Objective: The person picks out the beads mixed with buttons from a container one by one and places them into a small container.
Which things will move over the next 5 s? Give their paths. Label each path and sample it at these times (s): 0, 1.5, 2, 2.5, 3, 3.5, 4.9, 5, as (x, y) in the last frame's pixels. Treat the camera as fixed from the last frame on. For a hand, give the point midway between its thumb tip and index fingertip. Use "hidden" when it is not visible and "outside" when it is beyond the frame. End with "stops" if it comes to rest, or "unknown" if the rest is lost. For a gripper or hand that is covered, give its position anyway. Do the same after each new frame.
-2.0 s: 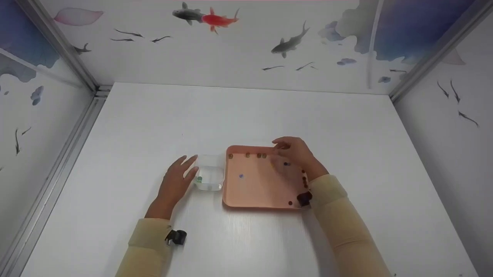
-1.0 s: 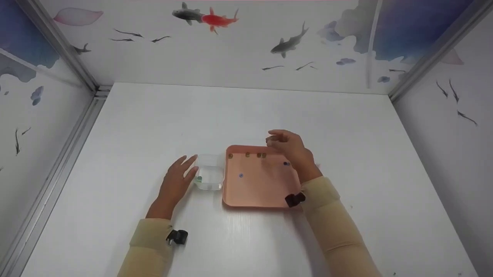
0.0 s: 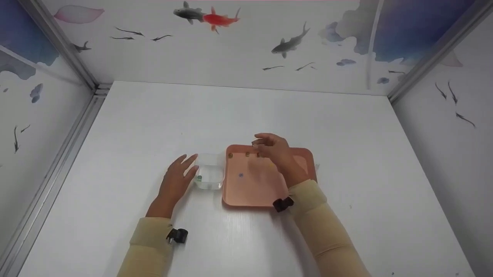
small green glass bead: (255, 145) (227, 155) (220, 156) (215, 159) (212, 163) (212, 165) (221, 176) (221, 176)
right hand: (258, 142) (230, 154) (223, 156) (217, 159) (214, 162) stops

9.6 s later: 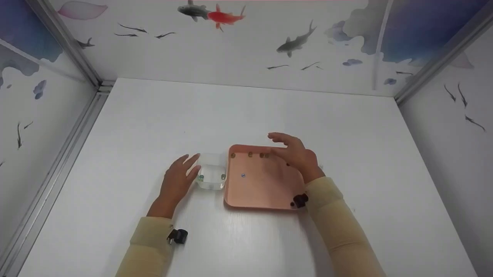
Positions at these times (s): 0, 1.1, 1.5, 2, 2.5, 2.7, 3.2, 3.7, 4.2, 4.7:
right hand: (272, 143) (271, 152) (271, 155) (270, 157) stops

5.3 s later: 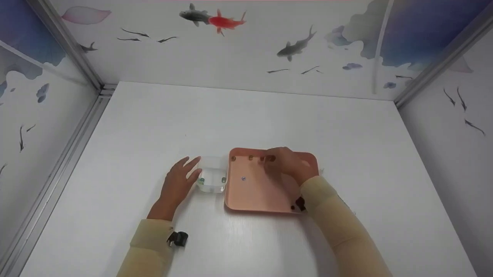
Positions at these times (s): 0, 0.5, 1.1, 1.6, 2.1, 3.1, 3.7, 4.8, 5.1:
small green glass bead: (268, 158) (269, 156) (270, 152) (270, 148) (268, 148) (256, 151) (246, 154) (225, 160) (221, 163)
right hand: (270, 163) (271, 159) (269, 154) (270, 149) (271, 147) (259, 150) (249, 154) (228, 160) (224, 161)

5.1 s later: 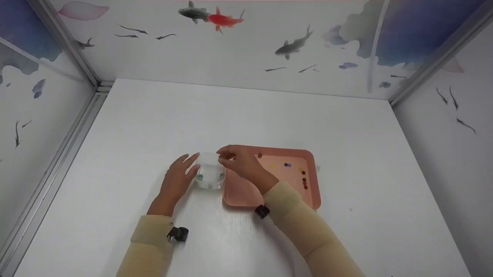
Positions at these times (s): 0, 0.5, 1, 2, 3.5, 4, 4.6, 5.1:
small green glass bead: (220, 158) (214, 162) (212, 166) stops
right hand: (222, 158) (216, 162) (213, 166) (212, 167) (231, 159) (239, 155) (246, 151) (252, 147)

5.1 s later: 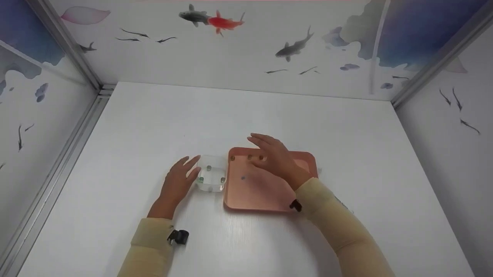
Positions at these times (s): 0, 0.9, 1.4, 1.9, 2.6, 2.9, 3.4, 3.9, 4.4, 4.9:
right hand: (253, 150) (258, 147) (260, 148) (262, 149) (263, 153) (263, 156) stops

